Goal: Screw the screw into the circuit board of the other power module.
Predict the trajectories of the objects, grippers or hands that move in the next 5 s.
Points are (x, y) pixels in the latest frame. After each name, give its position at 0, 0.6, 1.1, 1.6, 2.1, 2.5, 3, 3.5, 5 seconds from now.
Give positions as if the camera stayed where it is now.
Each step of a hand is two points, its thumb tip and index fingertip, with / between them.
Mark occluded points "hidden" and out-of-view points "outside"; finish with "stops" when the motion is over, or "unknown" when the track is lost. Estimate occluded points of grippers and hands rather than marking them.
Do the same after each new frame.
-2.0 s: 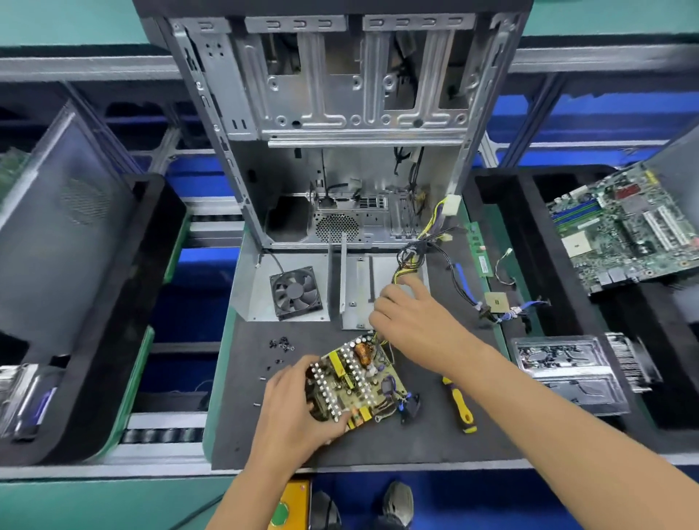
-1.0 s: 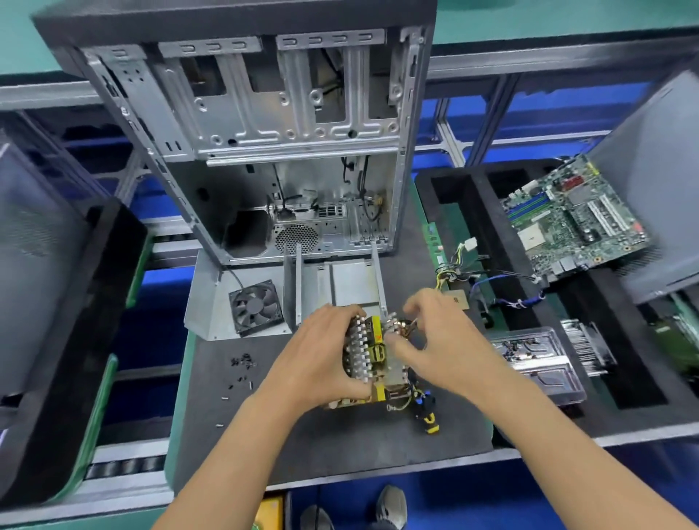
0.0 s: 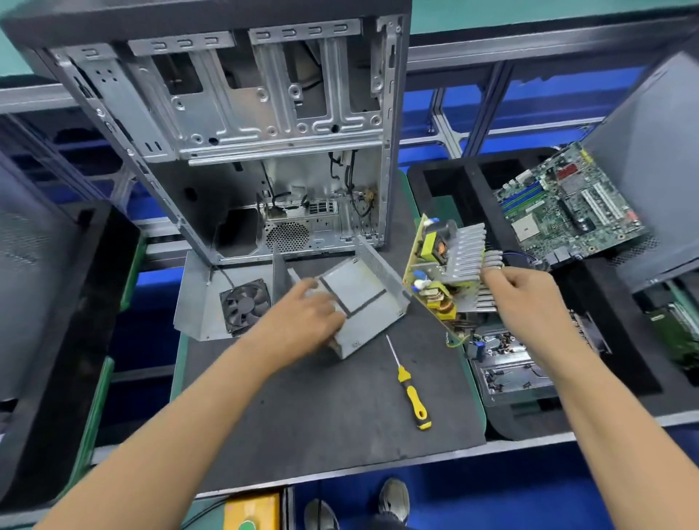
power supply circuit board with wires: (450, 273) (358, 326) (310, 350) (307, 352) (318, 346) (317, 343) (313, 345) (313, 347) (315, 358)
metal power supply tray: (356, 298) (328, 353) (317, 355) (310, 356) (321, 354) (319, 349) (314, 351) (312, 352) (315, 360)
left hand: (312, 339)/(319, 335) (350, 425)/(335, 401) (306, 412)/(302, 401) (319, 418)/(299, 370) (320, 355)/(270, 306) (340, 397)/(335, 392) (338, 395)/(332, 398) (339, 393)/(332, 398) (293, 398)/(262, 359)
right hand: (485, 271)/(514, 299) (392, 301)/(421, 314) (333, 327)/(344, 335) (321, 327)/(343, 337) (378, 360)/(389, 364) (363, 319)/(377, 327) (357, 371)/(370, 369) (359, 365)/(373, 360) (321, 342)/(359, 355)

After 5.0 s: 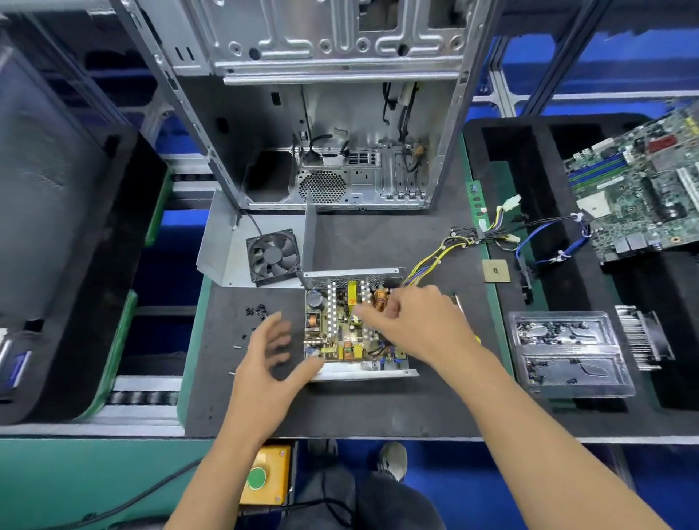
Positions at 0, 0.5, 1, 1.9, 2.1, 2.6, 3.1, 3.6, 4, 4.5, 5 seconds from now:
yellow and black screwdriver: (440, 354) (440, 354) (440, 354) (440, 354) (440, 354) (440, 354) (440, 354) (440, 354) (440, 354) (475, 339) (381, 330)
bunch of small screws: (258, 314) (258, 314) (258, 314) (258, 314) (258, 311) (253, 309) (246, 331) (237, 337) hidden hidden hidden
left hand: (321, 361)/(289, 315) (327, 365)/(291, 310) (327, 365)/(292, 312) (200, 328)/(204, 320) (204, 329)/(211, 321) (208, 307)/(233, 311) (244, 330)/(248, 316) (220, 322)/(242, 320) (241, 323)/(251, 321) (293, 312)/(307, 312) (304, 313)/(317, 316)
right hand: (356, 306)/(393, 325) (366, 316)/(385, 325) (371, 312)/(383, 327) (256, 318)/(265, 295) (273, 308)/(269, 296) (262, 302)/(258, 300) (293, 292)/(273, 290) (278, 309)/(276, 300) (267, 285)/(265, 285) (471, 345)/(484, 354) (376, 340)/(376, 319)

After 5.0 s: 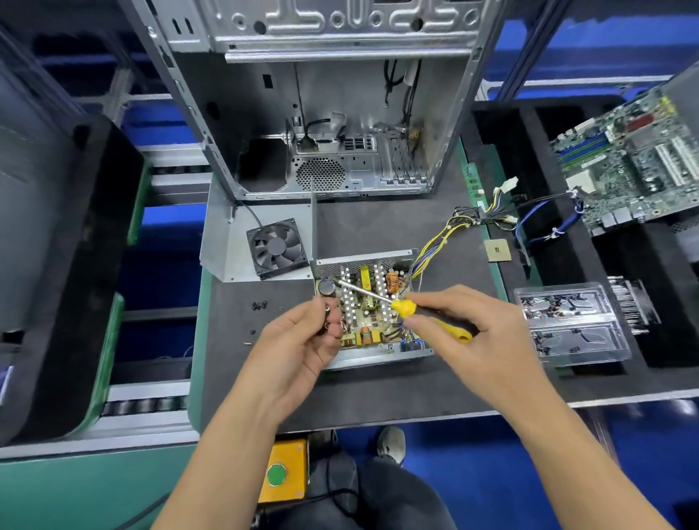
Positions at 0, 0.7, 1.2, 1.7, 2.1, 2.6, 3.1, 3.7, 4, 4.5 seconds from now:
yellow and black screwdriver: (413, 311) (398, 313) (384, 318) (459, 285) (412, 314) (388, 322) (375, 323) (392, 289) (395, 288) (401, 286)
left hand: (326, 302)/(341, 304) (301, 296)/(309, 300) (306, 306)/(314, 298) (304, 309)/(307, 304) (317, 309)/(327, 308) (315, 311)/(322, 303) (312, 309)/(318, 302) (311, 295)/(316, 290) (311, 298)/(323, 291) (316, 300)/(325, 295)
right hand: (407, 322)/(405, 302) (395, 322)/(392, 308) (384, 325)/(380, 312) (457, 291)/(456, 279) (411, 318)/(409, 308) (390, 327)/(385, 313) (373, 328)/(373, 312) (391, 282)/(393, 279) (396, 273)/(391, 282) (401, 273)/(398, 282)

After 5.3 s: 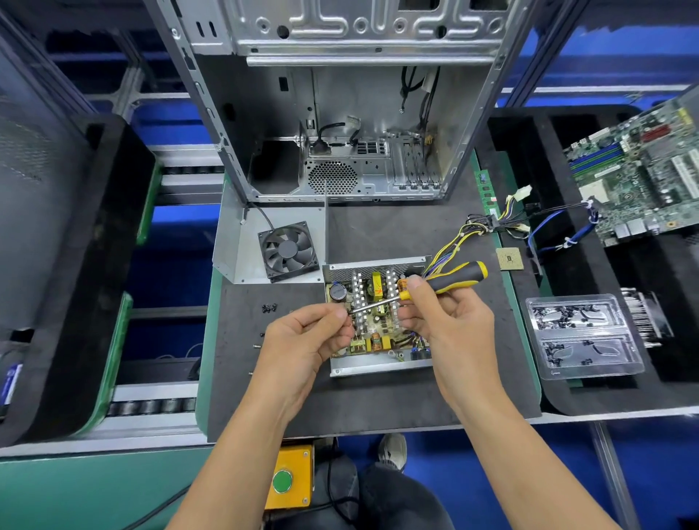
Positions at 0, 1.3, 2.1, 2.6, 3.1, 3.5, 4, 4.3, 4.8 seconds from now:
yellow and black screwdriver: (421, 290) (463, 303) (460, 307) (447, 314) (433, 321) (431, 322) (423, 345) (422, 345) (418, 340)
left hand: (343, 314)/(350, 307) (425, 386)/(378, 371) (426, 385)/(382, 365) (422, 387)/(389, 362) (422, 384)/(386, 364) (421, 384)/(386, 365) (422, 383)/(381, 374) (420, 379)/(382, 371) (427, 366)/(405, 324)
right hand: (412, 278)/(414, 286) (446, 307)/(453, 303) (440, 311)/(448, 305) (429, 319)/(440, 321) (419, 326)/(427, 325) (415, 331)/(423, 328) (401, 353)/(419, 339) (398, 349)/(416, 345) (392, 351)/(426, 342)

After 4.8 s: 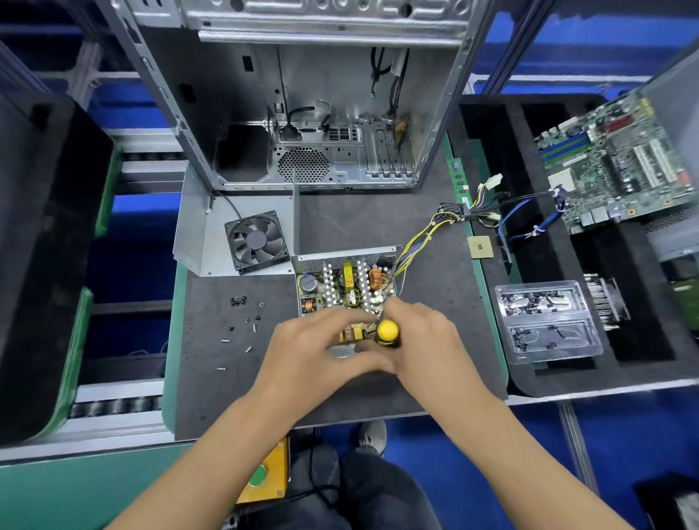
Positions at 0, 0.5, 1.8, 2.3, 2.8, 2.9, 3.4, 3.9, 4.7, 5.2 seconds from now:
yellow and black screwdriver: (387, 331) (389, 309) hidden hidden (397, 332) (393, 334) (397, 332) (401, 329) (424, 331) (419, 335)
left hand: (393, 357)/(374, 316) (397, 331)/(392, 310) (364, 368)/(351, 345) (371, 364)/(342, 372) (372, 367)/(344, 374) (371, 369)/(344, 374) (315, 330)/(326, 346) (290, 340)/(300, 337) (299, 345)/(307, 340) (302, 345)/(310, 344)
right hand: (361, 343)/(394, 333) (408, 347)/(367, 312) (417, 314)/(410, 326) (372, 325)/(399, 303) (404, 332)/(392, 310) (417, 324)/(398, 317) (419, 323)/(402, 318) (401, 332)/(399, 316) (409, 322)/(435, 330) (408, 325)/(439, 337)

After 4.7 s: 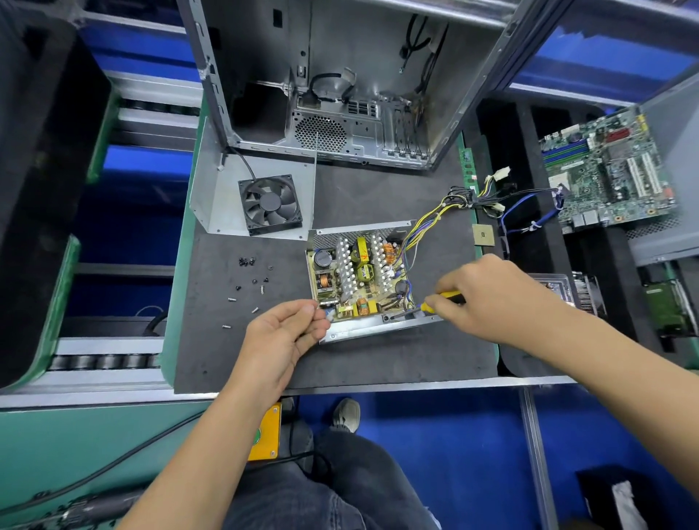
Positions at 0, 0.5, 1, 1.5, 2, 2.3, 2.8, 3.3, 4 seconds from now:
yellow and black screwdriver: (437, 303) (431, 307) (431, 306) (431, 306) (434, 305) (431, 305) (410, 307) stops
left hand: (309, 309)/(317, 305) (312, 309)/(320, 309) (311, 310)/(320, 308) (311, 310)/(320, 310) (312, 310)/(320, 309) (311, 310)/(320, 309) (313, 309)/(320, 309) (316, 314)/(320, 308) (296, 312)/(303, 307)
right hand: (424, 292)/(446, 304) (422, 295)/(449, 310) (424, 293)/(448, 311) (422, 292)/(436, 310) (424, 290)/(460, 315) (421, 292)/(453, 318) (429, 303)/(421, 299) (406, 297)/(416, 291) (411, 313)/(410, 291)

